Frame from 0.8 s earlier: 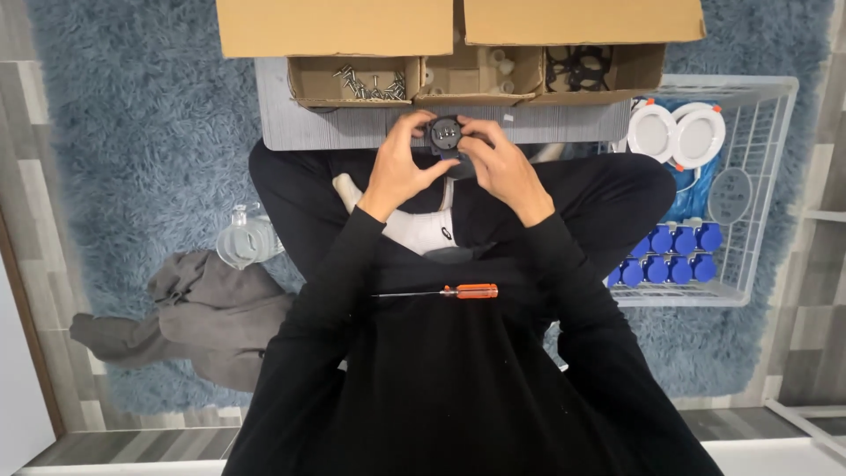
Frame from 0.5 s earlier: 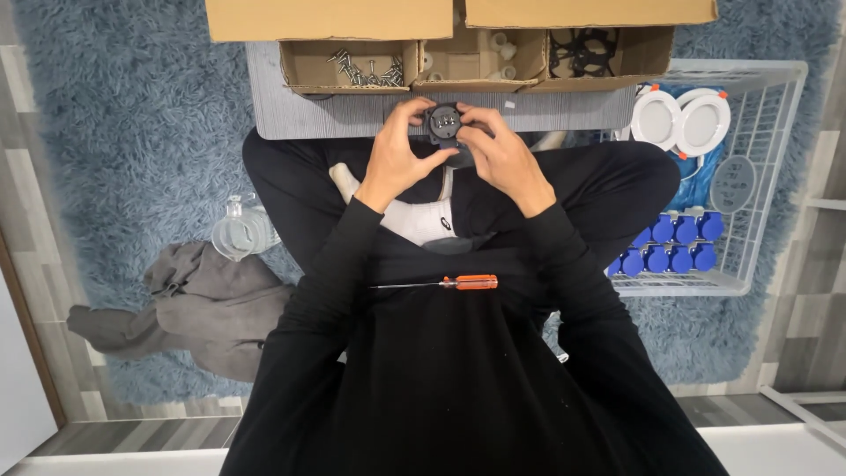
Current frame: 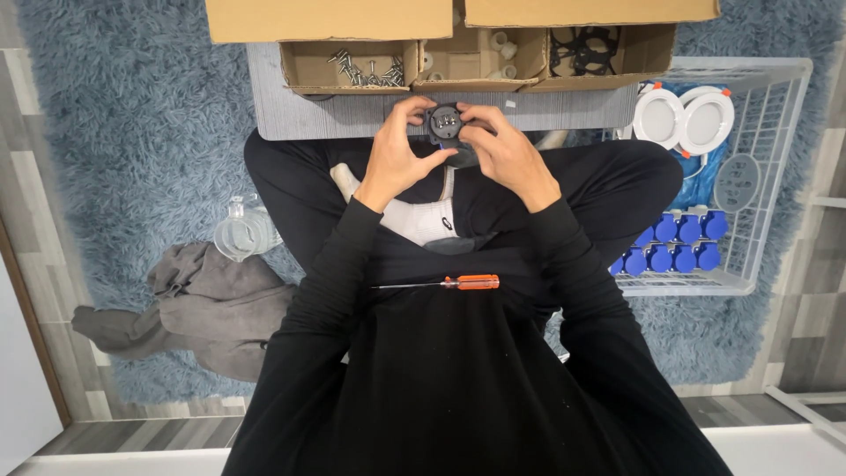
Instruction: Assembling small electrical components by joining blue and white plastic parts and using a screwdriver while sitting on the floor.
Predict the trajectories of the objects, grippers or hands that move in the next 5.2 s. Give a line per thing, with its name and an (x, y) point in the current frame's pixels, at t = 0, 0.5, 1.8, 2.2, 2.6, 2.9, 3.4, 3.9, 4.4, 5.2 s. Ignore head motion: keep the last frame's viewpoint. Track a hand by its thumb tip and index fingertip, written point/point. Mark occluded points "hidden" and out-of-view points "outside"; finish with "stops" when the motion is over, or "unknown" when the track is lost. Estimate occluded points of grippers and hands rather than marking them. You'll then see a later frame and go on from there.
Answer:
blue socket cover with black insert: (444, 123) (444, 125) (434, 155) (424, 144) (421, 144) (424, 155) (448, 169) (448, 166) (439, 173) (422, 161)
white plastic socket housing: hidden hidden outside outside (520, 94) (461, 156) (460, 168) (458, 165) (440, 150) (421, 137)
left hand: (453, 149)/(426, 102) (454, 150)/(427, 101) (443, 182)/(433, 128) (434, 173)/(417, 107) (419, 155)/(419, 107) (444, 188)/(425, 124) (453, 193)/(460, 153) (453, 188)/(459, 153) (452, 178)/(445, 122) (450, 182)/(423, 113)
right hand: (464, 131)/(459, 133) (469, 120)/(465, 106) outside outside (511, 128)/(551, 109) (448, 189)/(467, 127) (450, 195)/(453, 140) (451, 185)/(456, 139) (443, 182)/(451, 146) (452, 26)/(465, 28)

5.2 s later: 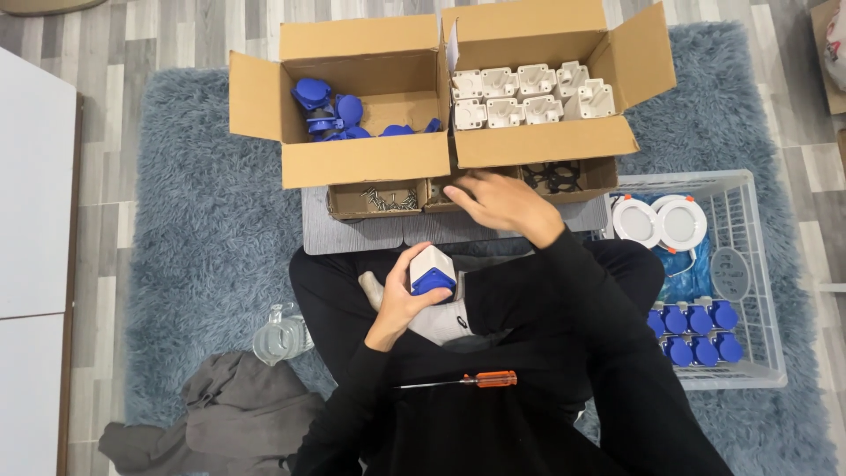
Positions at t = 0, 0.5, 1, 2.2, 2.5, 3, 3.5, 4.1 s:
blue socket cover with black insert: (432, 282) (421, 279) (409, 280) (413, 280) (419, 283) (427, 289) (446, 295) (459, 312)
white plastic socket housing: (431, 263) (428, 259) (432, 275) (424, 266) (428, 266) (428, 265) (439, 273) (452, 290)
left hand: (456, 297)/(432, 245) (430, 278)/(422, 253) (405, 261)/(426, 251) (407, 265)/(411, 250) (416, 266)/(416, 250) (442, 285)/(419, 250) (469, 300)/(430, 255) (479, 317)/(449, 269)
right hand: (447, 188)/(459, 188) (446, 195)/(448, 209) (438, 191)/(447, 193) (449, 283)/(446, 271) (451, 283)/(449, 274) (452, 281)/(450, 271) (465, 262)/(458, 277) (469, 257)/(455, 291)

